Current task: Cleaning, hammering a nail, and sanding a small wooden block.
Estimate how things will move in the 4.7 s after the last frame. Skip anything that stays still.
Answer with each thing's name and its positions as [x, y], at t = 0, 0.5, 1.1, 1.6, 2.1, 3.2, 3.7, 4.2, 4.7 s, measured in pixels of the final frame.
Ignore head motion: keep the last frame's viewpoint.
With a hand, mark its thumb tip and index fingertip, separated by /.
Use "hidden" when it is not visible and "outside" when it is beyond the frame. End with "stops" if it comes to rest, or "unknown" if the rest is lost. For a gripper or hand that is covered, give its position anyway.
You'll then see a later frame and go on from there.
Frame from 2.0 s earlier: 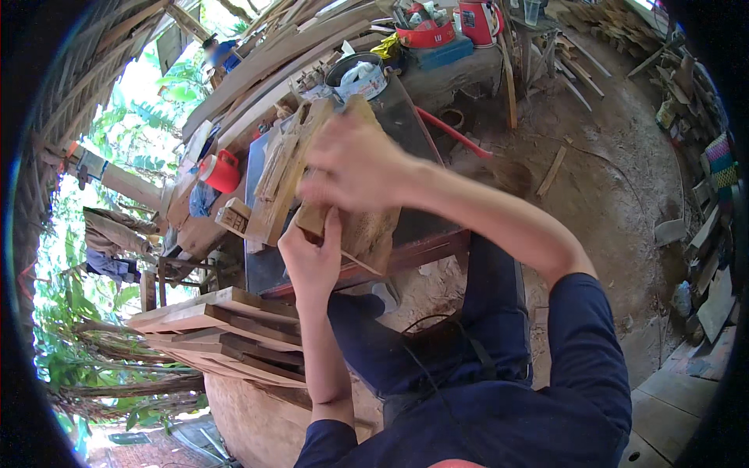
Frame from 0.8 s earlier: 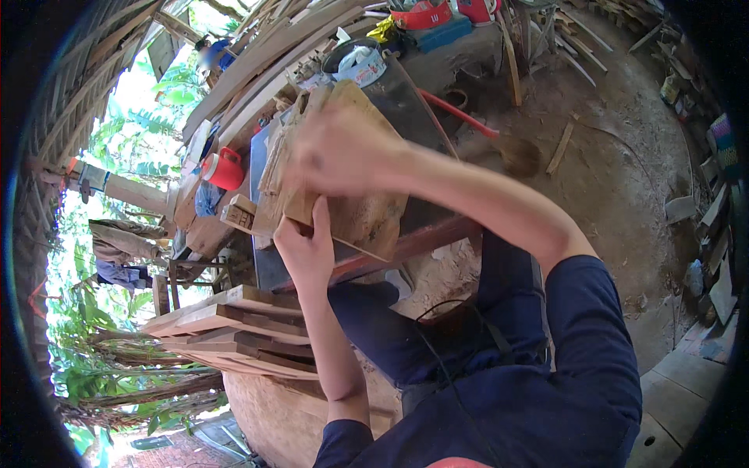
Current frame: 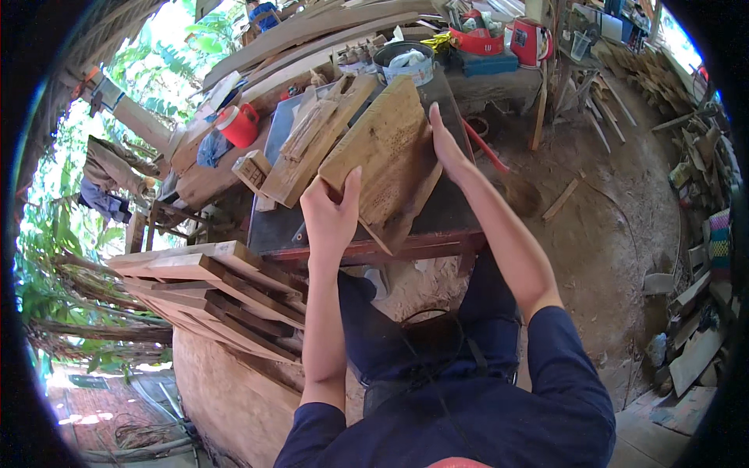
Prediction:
square wooden board: [384, 161] [400, 162] [421, 152] [429, 143] [418, 152] [423, 157] [411, 169] [390, 206] [373, 215]
piece of sandpaper: hidden hidden hidden hidden hidden hidden hidden [464, 163] [406, 172]
left hand: [352, 171]/[344, 170] [384, 179]/[371, 177] [403, 180]/[387, 181] [404, 174]/[392, 169] [402, 183]/[392, 175] [391, 190]/[383, 181] [377, 191]/[370, 183] [332, 259]/[326, 244] [358, 244]/[344, 227]
right hand: [426, 96]/[414, 107] [463, 86]/[429, 100] [493, 80]/[444, 92] [484, 110]/[453, 118] [486, 102]/[449, 114] [476, 121]/[454, 120] [465, 147]/[448, 144] [446, 189]/[455, 162] [416, 199]/[411, 168]

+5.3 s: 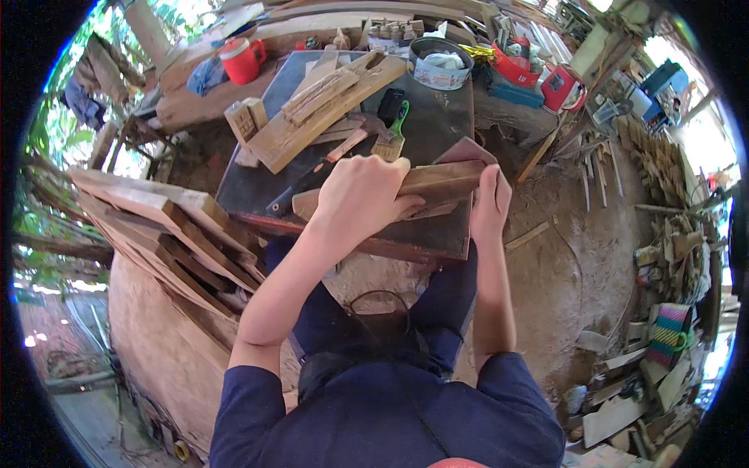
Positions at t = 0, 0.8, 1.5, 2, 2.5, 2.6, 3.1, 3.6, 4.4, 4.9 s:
square wooden board: [415, 191] [417, 183] [420, 182] [426, 179] [417, 185] [414, 189] [421, 196] [413, 202] [403, 243] [395, 252]
piece of sandpaper: [466, 153] [474, 147] [481, 142] [481, 146] [480, 150] [480, 150] hidden hidden [499, 245] [440, 246]
left hand: [416, 203]/[390, 178] [422, 192]/[394, 173] [420, 193]/[396, 167] [423, 191]/[398, 168] [420, 196]/[397, 170] [418, 200]/[397, 171] [422, 206]/[397, 182] [417, 214]/[391, 186] [359, 227]/[366, 238] [362, 237]/[366, 247]
right hand: [471, 174]/[460, 166] [510, 172]/[475, 150] [525, 154]/[476, 128] [507, 178]/[479, 165] [510, 179]/[465, 160] [536, 168]/[474, 138] [513, 210]/[475, 183] [466, 218]/[456, 199] [509, 257]/[505, 243] [410, 274]/[407, 251]

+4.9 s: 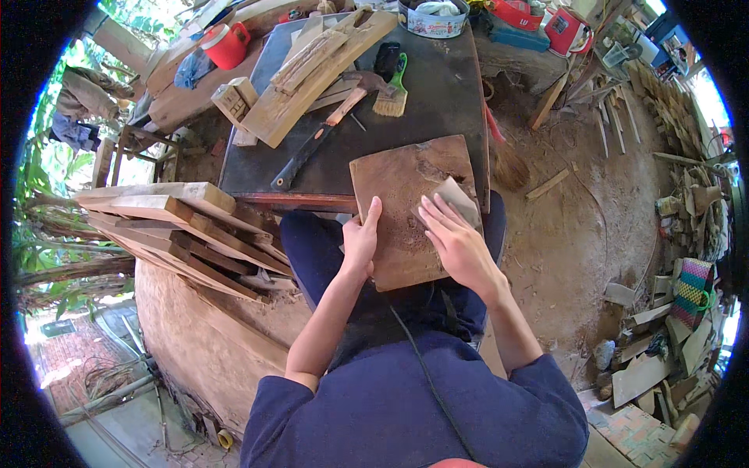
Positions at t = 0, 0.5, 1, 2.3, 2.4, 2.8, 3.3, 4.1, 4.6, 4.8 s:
square wooden board: [412, 211] [412, 208] [422, 191] [421, 196] [412, 197] [397, 194] [393, 213] [407, 181] [404, 188] [402, 191]
piece of sandpaper: [458, 200] [440, 132] [403, 167] [405, 151] [393, 178] [453, 149] [398, 145] [408, 207] [464, 145] [438, 107]
left hand: [374, 198]/[381, 208] [374, 233]/[393, 237] [375, 235]/[395, 244] [365, 232]/[366, 223] [349, 227]/[355, 222] [341, 228]/[327, 216] [332, 217]/[323, 203] [336, 232]/[336, 218] [341, 216]/[340, 207] [342, 215]/[345, 211]
right hand: [429, 233]/[423, 209] [409, 167]/[405, 147] [396, 199]/[383, 179] [392, 197]/[378, 182] [396, 197]/[379, 180] [415, 203]/[408, 184] [381, 182]/[374, 163] [407, 233]/[399, 213] [437, 155]/[443, 130] [425, 128]/[442, 97]

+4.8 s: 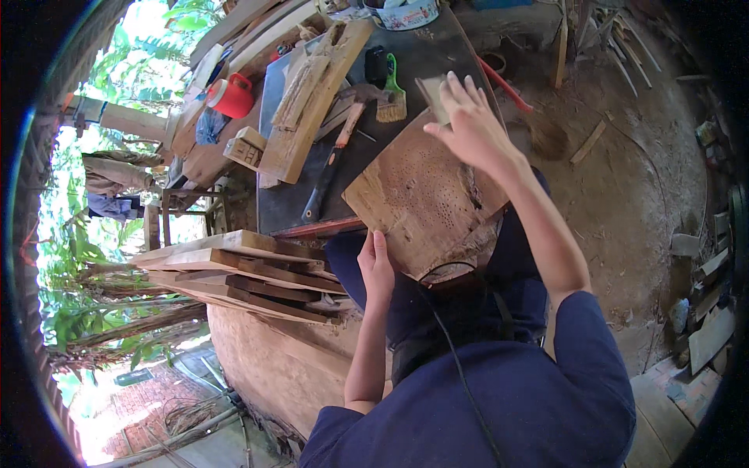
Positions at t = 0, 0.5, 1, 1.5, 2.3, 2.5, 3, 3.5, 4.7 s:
green-handled paintbrush: [391, 90] [391, 90] [391, 90] [390, 82] [421, 97] [443, 137] [390, 202] [400, 138] [495, 233]
left hand: [376, 230]/[381, 224] [364, 220]/[354, 221] [393, 111]/[361, 113] [399, 118]/[367, 115] [403, 117]/[384, 132] [417, 182]/[399, 157] [395, 251]/[340, 223] [366, 218]/[347, 194] [378, 222]/[352, 197]
right hand: [431, 121]/[437, 85] [432, 177]/[434, 148] [429, 173]/[429, 151] [427, 172]/[429, 153] [426, 168]/[428, 149] [431, 159]/[428, 146] [390, 193]/[394, 183] [395, 150]/[398, 144] [493, 218]/[486, 202]

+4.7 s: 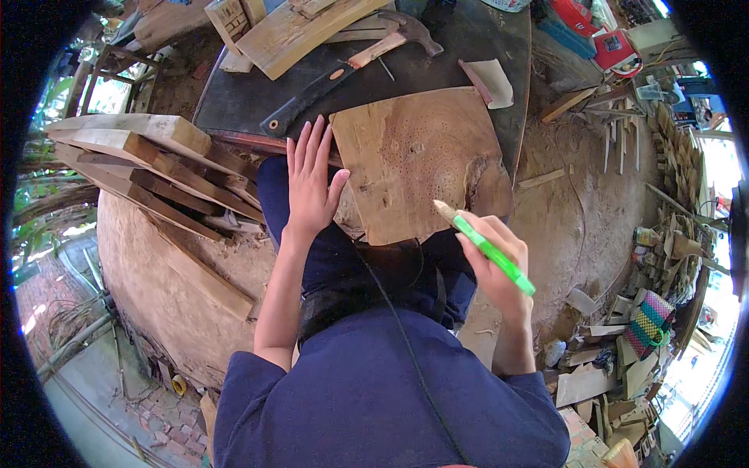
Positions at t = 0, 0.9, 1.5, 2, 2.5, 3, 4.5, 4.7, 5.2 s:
green-handled paintbrush: [480, 242] [401, 203] [379, 91] [393, 178] [459, 69] [346, 106] [484, 229] [423, 266] [381, 251]
left hand: [349, 167]/[329, 125] [341, 162]/[322, 123] [330, 161]/[323, 120] [329, 162]/[319, 120] [334, 159]/[320, 118] [328, 157]/[316, 118] [337, 161]/[314, 119] stops
right hand: [478, 224]/[480, 206] [391, 198]/[383, 180] [372, 105]/[389, 104] [396, 165]/[400, 151] [440, 97]/[444, 92] [368, 112]/[365, 104] [481, 229]/[484, 204] [439, 239]/[433, 218] [386, 226]/[382, 223]

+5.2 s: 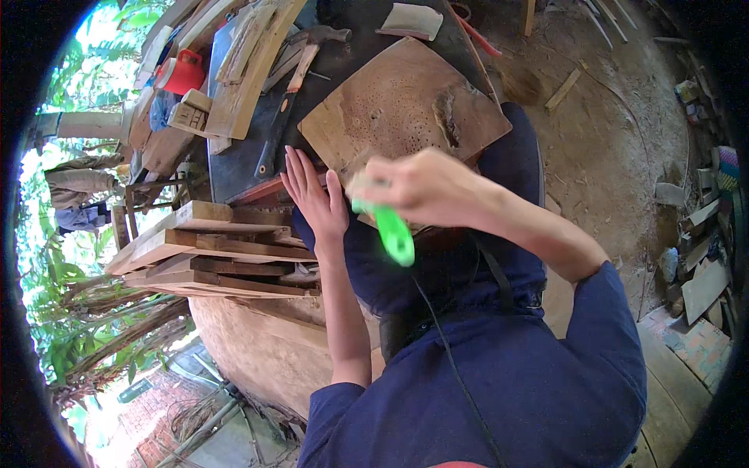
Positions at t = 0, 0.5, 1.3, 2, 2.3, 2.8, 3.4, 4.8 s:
square wooden board: [400, 117] [400, 117] [400, 117] [400, 117] [361, 149] [319, 92] [326, 91] [329, 43]
green-handled paintbrush: [384, 222] [310, 101] [293, 137] [478, 147] [550, 128] [420, 42] [258, 8] [365, 131]
left hand: [332, 172]/[299, 151] [321, 175]/[300, 150] [326, 173]/[304, 148] [339, 174]/[304, 147] [384, 188]/[390, 157] [346, 108]/[326, 89] [281, 93]/[268, 86] [241, 115]/[252, 134]
right hand: [387, 199]/[381, 198] [324, 140]/[331, 129] [321, 133]/[324, 124] [460, 145]/[443, 130] [527, 123]/[524, 112] [365, 64]/[380, 42] [266, 24]/[319, 11] [351, 109]/[338, 92]

